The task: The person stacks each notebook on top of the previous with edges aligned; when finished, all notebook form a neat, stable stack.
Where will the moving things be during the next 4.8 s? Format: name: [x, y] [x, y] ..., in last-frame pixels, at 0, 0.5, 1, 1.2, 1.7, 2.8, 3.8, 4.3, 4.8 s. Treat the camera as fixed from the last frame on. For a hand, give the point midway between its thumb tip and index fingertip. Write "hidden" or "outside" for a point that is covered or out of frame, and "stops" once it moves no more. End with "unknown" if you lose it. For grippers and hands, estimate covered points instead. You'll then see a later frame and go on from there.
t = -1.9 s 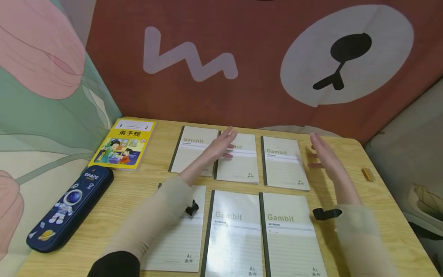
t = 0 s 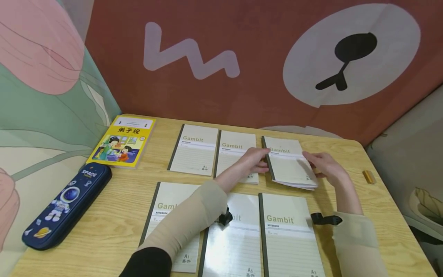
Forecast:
Gambit notebook: [289, 162] [288, 156] [259, 150] [246, 150] [237, 154] [236, 157] stops
left hand: [270, 153] [269, 152] [240, 142] [230, 141] [222, 144] [224, 149] [219, 142] [197, 129] [176, 130]
right hand: [307, 156] [306, 153] [278, 147] [268, 147] [258, 151] [257, 156] [257, 153] [237, 134] [211, 136]

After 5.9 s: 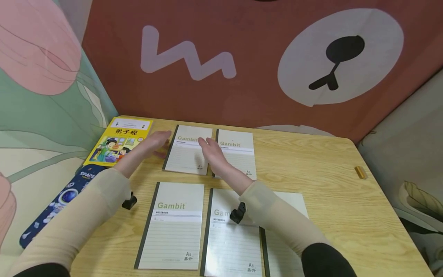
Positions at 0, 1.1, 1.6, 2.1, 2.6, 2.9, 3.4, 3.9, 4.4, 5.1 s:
Gambit notebook: [188, 149] [182, 148] [209, 143] [233, 150] [235, 152] stops
left hand: [169, 133] [166, 137] [191, 134] [216, 140] [219, 145] [220, 147] [220, 149] [221, 149] [221, 147] [217, 140]
right hand: [206, 138] [206, 140] [231, 136] [253, 143] [254, 146] [254, 147] [254, 148] [253, 152] [254, 151] [258, 148]

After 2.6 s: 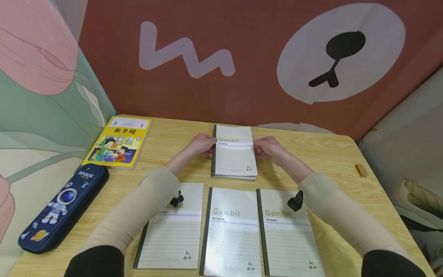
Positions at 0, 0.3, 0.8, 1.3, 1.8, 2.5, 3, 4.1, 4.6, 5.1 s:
left hand: [218, 144] [219, 146] [219, 148] [220, 148] [220, 146] [216, 139] [236, 151] [273, 196] [274, 195] [269, 192]
right hand: [254, 145] [254, 146] [254, 147] [253, 150] [253, 150] [258, 147] [285, 155] [307, 187] [308, 191] [310, 194]

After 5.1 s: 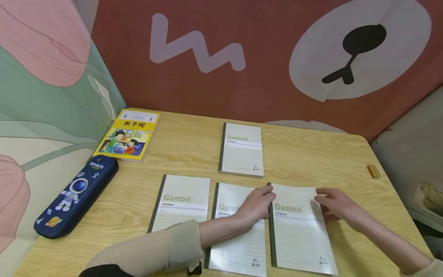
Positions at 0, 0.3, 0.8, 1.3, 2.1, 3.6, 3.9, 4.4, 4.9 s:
Gambit notebook: [300, 226] [307, 217] [299, 186] [265, 153] [244, 147] stops
left hand: [277, 191] [274, 185] [269, 159] [242, 134] [225, 131] [227, 134] stops
right hand: [319, 194] [320, 185] [314, 156] [289, 132] [270, 132] [266, 134] stops

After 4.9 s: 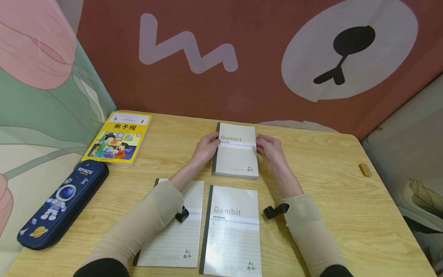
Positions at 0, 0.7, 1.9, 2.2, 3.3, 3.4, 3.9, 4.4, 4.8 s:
Gambit notebook: [232, 229] [232, 229] [232, 229] [232, 229] [233, 227] [234, 225] [234, 213] [236, 188] [239, 157]
left hand: [221, 136] [217, 134] [215, 170] [216, 179] [214, 188] [215, 189] [214, 183] [211, 163] [212, 140]
right hand: [259, 137] [261, 136] [273, 172] [269, 188] [265, 201] [262, 202] [262, 194] [266, 169] [270, 146]

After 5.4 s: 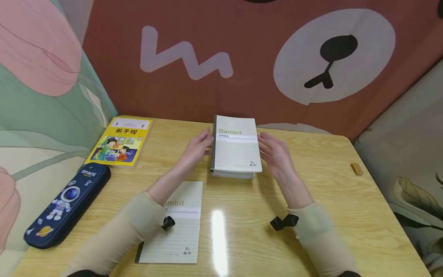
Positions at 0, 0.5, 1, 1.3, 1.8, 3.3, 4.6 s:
right hand: [264, 135] [260, 137] [259, 138] [258, 139] [257, 141] [254, 146] [247, 142]

